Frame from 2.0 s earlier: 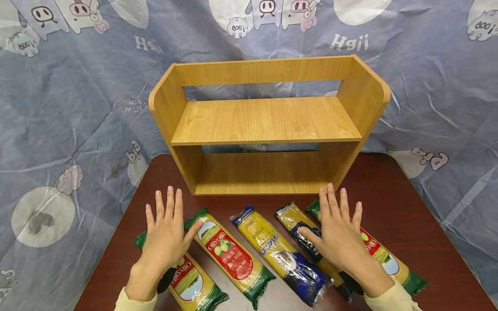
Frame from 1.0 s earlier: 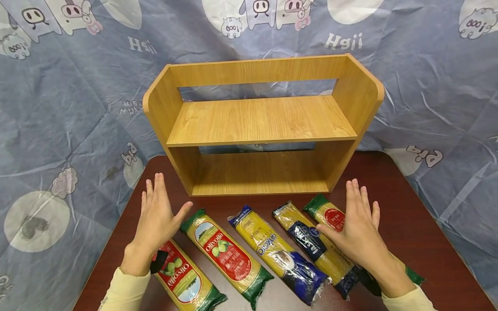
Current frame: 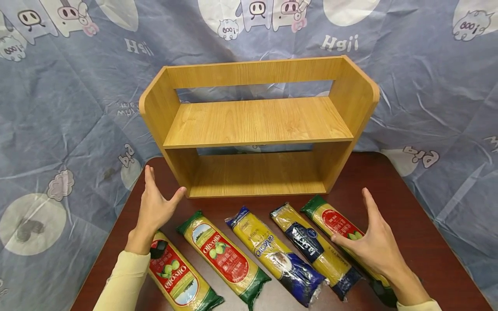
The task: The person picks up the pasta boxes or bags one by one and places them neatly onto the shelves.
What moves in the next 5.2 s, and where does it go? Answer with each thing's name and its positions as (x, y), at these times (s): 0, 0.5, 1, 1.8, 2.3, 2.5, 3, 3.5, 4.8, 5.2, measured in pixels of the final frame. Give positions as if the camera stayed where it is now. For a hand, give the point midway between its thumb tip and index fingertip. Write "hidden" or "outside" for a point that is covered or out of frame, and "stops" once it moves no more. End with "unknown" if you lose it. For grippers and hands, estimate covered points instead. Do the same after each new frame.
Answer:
left hand: (170, 176) (168, 169) (172, 162) (178, 154) (181, 154) (180, 153) (178, 154) (178, 152) (176, 151) (175, 150)
right hand: (355, 212) (360, 218) (366, 223) (367, 227) (368, 231) (366, 232) (361, 238) stops

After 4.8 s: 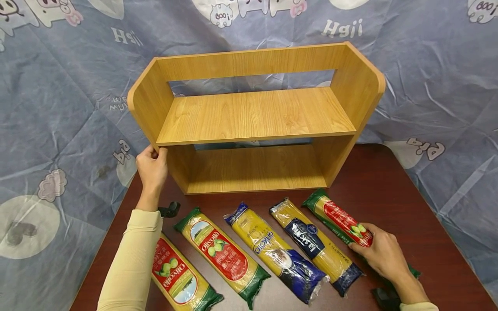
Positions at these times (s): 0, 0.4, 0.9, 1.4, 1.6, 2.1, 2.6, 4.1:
green and red Olivoila spaghetti bag: (359, 233) (360, 233) (359, 233) (356, 228) (355, 222) (344, 205) (332, 192) (308, 171)
right hand: (362, 236) (364, 235) (362, 235) (359, 229) (359, 223) (347, 206) (336, 194) (315, 171)

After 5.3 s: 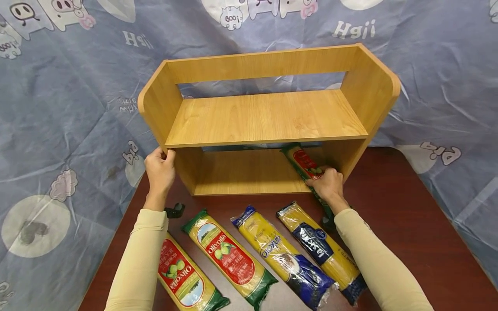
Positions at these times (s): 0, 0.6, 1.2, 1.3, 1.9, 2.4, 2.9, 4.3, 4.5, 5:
right hand: (319, 175) (317, 177) (319, 169) (321, 168) (325, 166) (335, 171) (346, 184) (353, 224) (353, 229) (346, 235)

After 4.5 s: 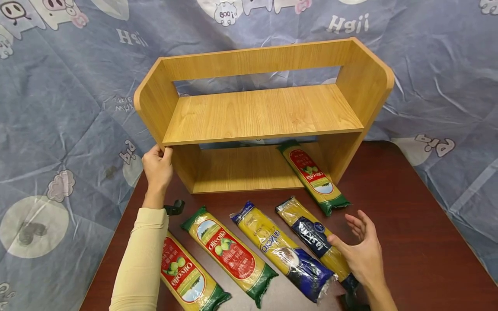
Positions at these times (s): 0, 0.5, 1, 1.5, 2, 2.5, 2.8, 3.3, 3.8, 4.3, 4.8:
navy-label La Sicilia spaghetti bag: (321, 244) (321, 244) (321, 244) (321, 244) (321, 243) (324, 241) (325, 241) (328, 241) (338, 236) (351, 222) (360, 197)
right hand: (350, 222) (344, 228) (336, 233) (331, 238) (330, 242) (330, 244) (330, 244) (333, 243) (344, 237) (358, 225) (369, 201)

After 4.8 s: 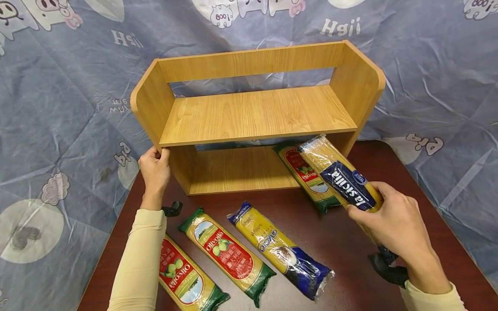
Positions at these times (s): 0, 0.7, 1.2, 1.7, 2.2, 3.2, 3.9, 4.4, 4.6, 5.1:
navy-label La Sicilia spaghetti bag: (355, 194) (355, 161) (350, 140) (343, 116) (335, 101) (316, 106) (314, 105) (314, 107) (314, 107) (318, 109)
right hand: (363, 198) (366, 166) (363, 146) (359, 115) (348, 106) (327, 110) (325, 111) (323, 104) (324, 96) (330, 83)

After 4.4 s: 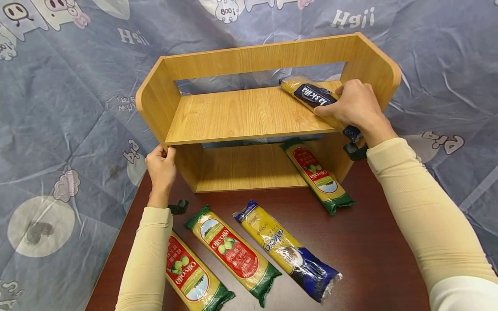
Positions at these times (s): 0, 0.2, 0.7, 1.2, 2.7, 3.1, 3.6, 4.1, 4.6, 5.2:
right hand: (333, 101) (334, 92) (341, 78) (343, 85) (362, 147) (353, 168) (334, 185) (321, 196) (303, 211) (289, 227)

